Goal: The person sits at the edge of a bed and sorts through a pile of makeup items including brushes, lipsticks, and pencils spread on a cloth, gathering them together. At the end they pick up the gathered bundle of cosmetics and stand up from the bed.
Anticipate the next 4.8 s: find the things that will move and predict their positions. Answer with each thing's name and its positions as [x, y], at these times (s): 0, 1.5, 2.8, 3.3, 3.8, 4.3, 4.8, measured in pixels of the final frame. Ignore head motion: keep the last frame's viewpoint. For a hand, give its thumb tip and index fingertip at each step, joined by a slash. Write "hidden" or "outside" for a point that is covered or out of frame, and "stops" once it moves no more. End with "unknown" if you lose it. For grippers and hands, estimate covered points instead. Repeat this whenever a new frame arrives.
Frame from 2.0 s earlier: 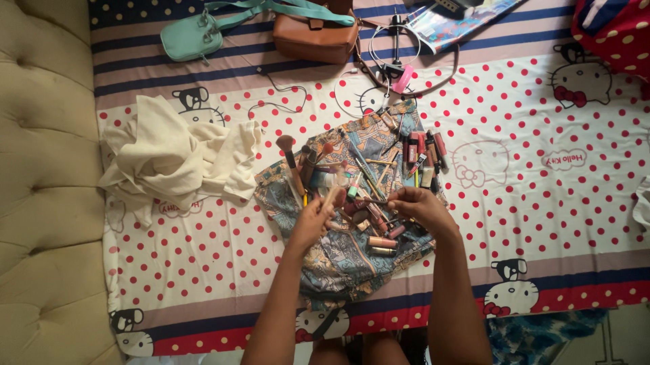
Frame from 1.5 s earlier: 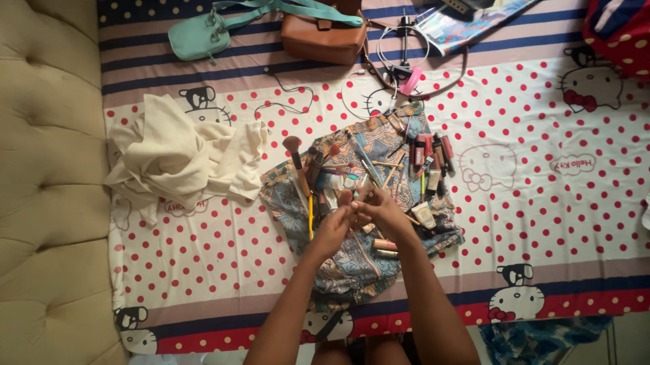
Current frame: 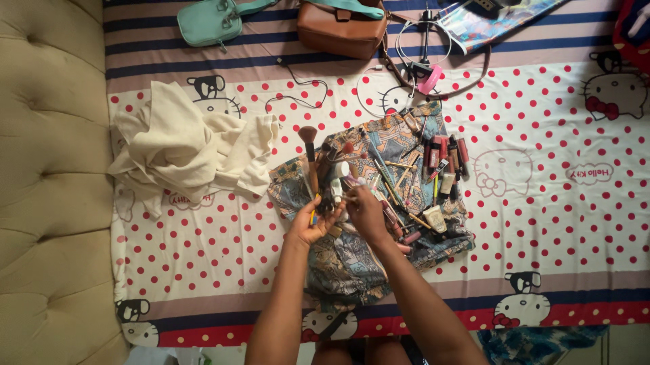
holder with bunch of makeup brushes and cosmetics: [327, 182] [333, 197] [336, 205] [336, 206] [335, 204] stops
left hand: [320, 195]/[338, 198] [337, 210]/[343, 213] [338, 223]/[350, 223] [345, 224]/[358, 228] [346, 221]/[359, 225] [345, 223]/[358, 227] [347, 218]/[350, 219]
right hand: [345, 202]/[349, 194] [391, 171]/[405, 169] [343, 226]/[345, 227] [423, 166]/[429, 166] [413, 156]/[445, 116] [418, 147]/[428, 129] [340, 211]/[339, 207]

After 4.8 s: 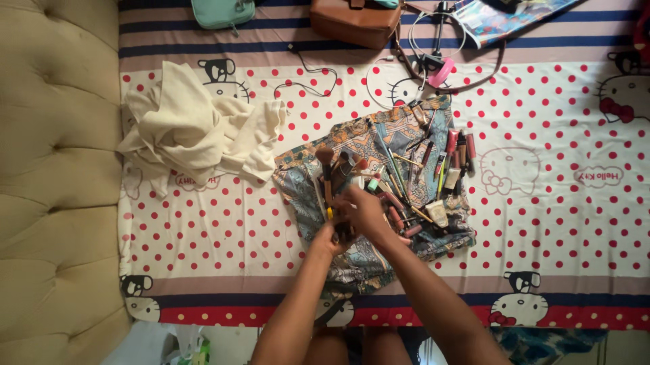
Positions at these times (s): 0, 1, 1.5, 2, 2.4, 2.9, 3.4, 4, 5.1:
rose gold lipstick tube: [403, 240] [403, 240] [403, 240] [403, 240] [403, 240] [403, 240] [403, 240] [403, 240] [392, 210]
left hand: [350, 209]/[352, 211] [346, 208]/[356, 209] [347, 211]/[362, 216] [341, 215]/[355, 217] [344, 211]/[356, 214] [339, 210]/[341, 220] [333, 203]/[331, 201] [334, 206]/[334, 200] [357, 222]/[358, 215]
right hand: [343, 201]/[343, 198] [340, 212]/[339, 210] [458, 145]/[470, 147] [395, 208]/[404, 208] [386, 204]/[393, 197] [341, 195]/[340, 192] [384, 196]/[383, 186] [415, 221]/[429, 217] [391, 213]/[394, 208]

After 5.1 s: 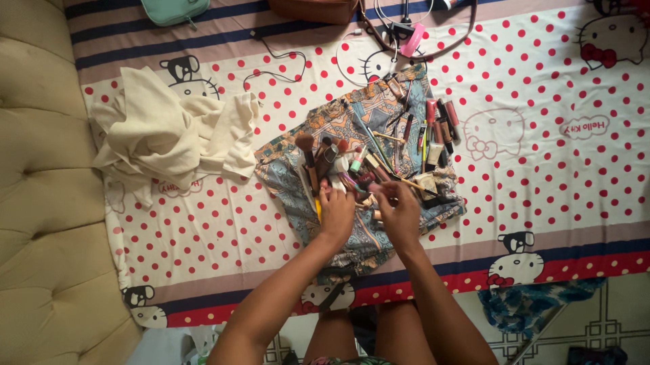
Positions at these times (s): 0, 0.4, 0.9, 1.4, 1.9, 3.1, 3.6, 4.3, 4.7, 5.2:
rose gold lipstick tube: [378, 190] [340, 180] hidden hidden hidden hidden hidden hidden hidden hidden
shiny gold lipstick tube: [379, 215] [379, 215] [379, 215] [379, 215] [388, 215] [341, 176] [332, 169] hidden hidden hidden
left hand: [348, 205]/[348, 198] [342, 209]/[343, 201] [348, 217]/[339, 195] [336, 206]/[334, 199] [321, 197]/[324, 191] [331, 160]/[347, 149] [323, 160]/[341, 146] [317, 165]/[322, 154] [330, 172]/[341, 171] [333, 169]/[334, 167]
right hand: [378, 192]/[381, 187] [340, 182]/[342, 180] [348, 195]/[347, 179] [380, 176]/[381, 166] [396, 200]/[402, 194] [339, 181]/[347, 177] [332, 182]/[334, 169] [362, 159]/[360, 147] [363, 177]/[366, 169] [384, 167]/[388, 161]

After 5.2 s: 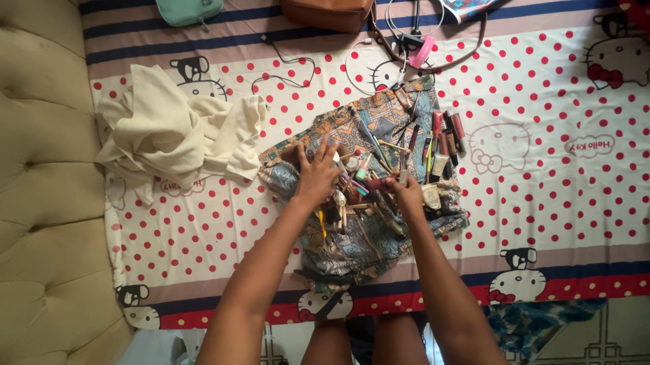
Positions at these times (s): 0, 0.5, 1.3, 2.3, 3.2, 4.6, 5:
holder with bunch of makeup brushes and cosmetics: [331, 182] [328, 181] [325, 180] [320, 176] stops
left hand: [336, 176]/[338, 174] [325, 175]/[325, 174] [315, 201]/[316, 191] [310, 168]/[293, 147] [311, 182]/[298, 174] [334, 198]/[324, 192] [329, 195]/[316, 185]
right hand: [388, 176]/[391, 170] [340, 182]/[347, 173] [360, 176]/[364, 156] [320, 190]/[324, 183] [327, 181]/[323, 176] [349, 205]/[346, 198] [347, 200]/[349, 193]

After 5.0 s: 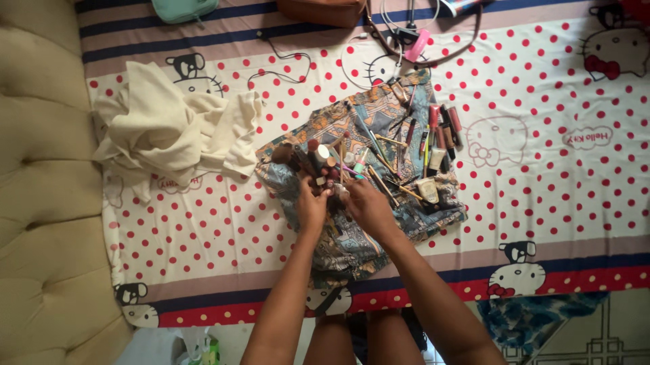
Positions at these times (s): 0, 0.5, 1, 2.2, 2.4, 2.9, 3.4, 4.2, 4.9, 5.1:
brown lip gloss tube: [448, 137] [448, 136] [452, 142] [327, 176] [323, 183] hidden hidden hidden hidden hidden
left hand: [327, 191]/[314, 182] [321, 193]/[317, 182] [314, 202]/[310, 194] [324, 214]/[325, 197] [323, 215]/[322, 201] [330, 216]/[325, 204] [330, 215]/[324, 202] [332, 212]/[329, 189] [330, 222]/[336, 207] [321, 225]/[337, 201]
right hand: [345, 196]/[346, 188] [452, 129]/[460, 122] [448, 143]/[458, 139] [329, 193]/[327, 187] [329, 204]/[325, 191] [385, 188]/[389, 182] [357, 179]/[362, 166] [338, 190]/[336, 186] [334, 188]/[332, 185] [333, 184]/[338, 184]

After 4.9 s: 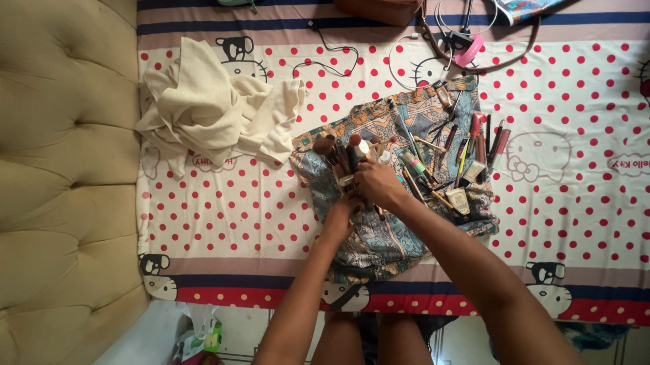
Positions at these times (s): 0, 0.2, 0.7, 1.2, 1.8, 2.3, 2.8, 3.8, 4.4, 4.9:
holder with bunch of makeup brushes and cosmetics: [352, 169] [351, 167] [349, 168] [351, 171] [349, 170] [351, 174] [346, 172] [345, 171] [348, 174] [339, 171]
tube with mint green cap: [413, 163] [413, 163] [413, 163] [413, 163] [413, 163] [413, 163] [430, 161] [338, 179] [341, 184] [330, 181]
left hand: [353, 220]/[362, 205] [344, 222]/[363, 199] [352, 154]/[342, 131] [347, 166]/[350, 146] [337, 159]/[333, 148] [326, 182]/[322, 173] [339, 178]/[334, 170] [327, 180]/[330, 173] [332, 181]/[335, 174] [317, 184]/[317, 177]
right hand: [362, 186]/[360, 183] [361, 181]/[366, 182] [363, 182]/[362, 170] [355, 178]/[354, 177] [341, 170]/[346, 171] [440, 156]/[440, 152] [410, 157]/[418, 147] [340, 196]/[331, 184] [435, 206]/[430, 199] [428, 209]/[429, 205]

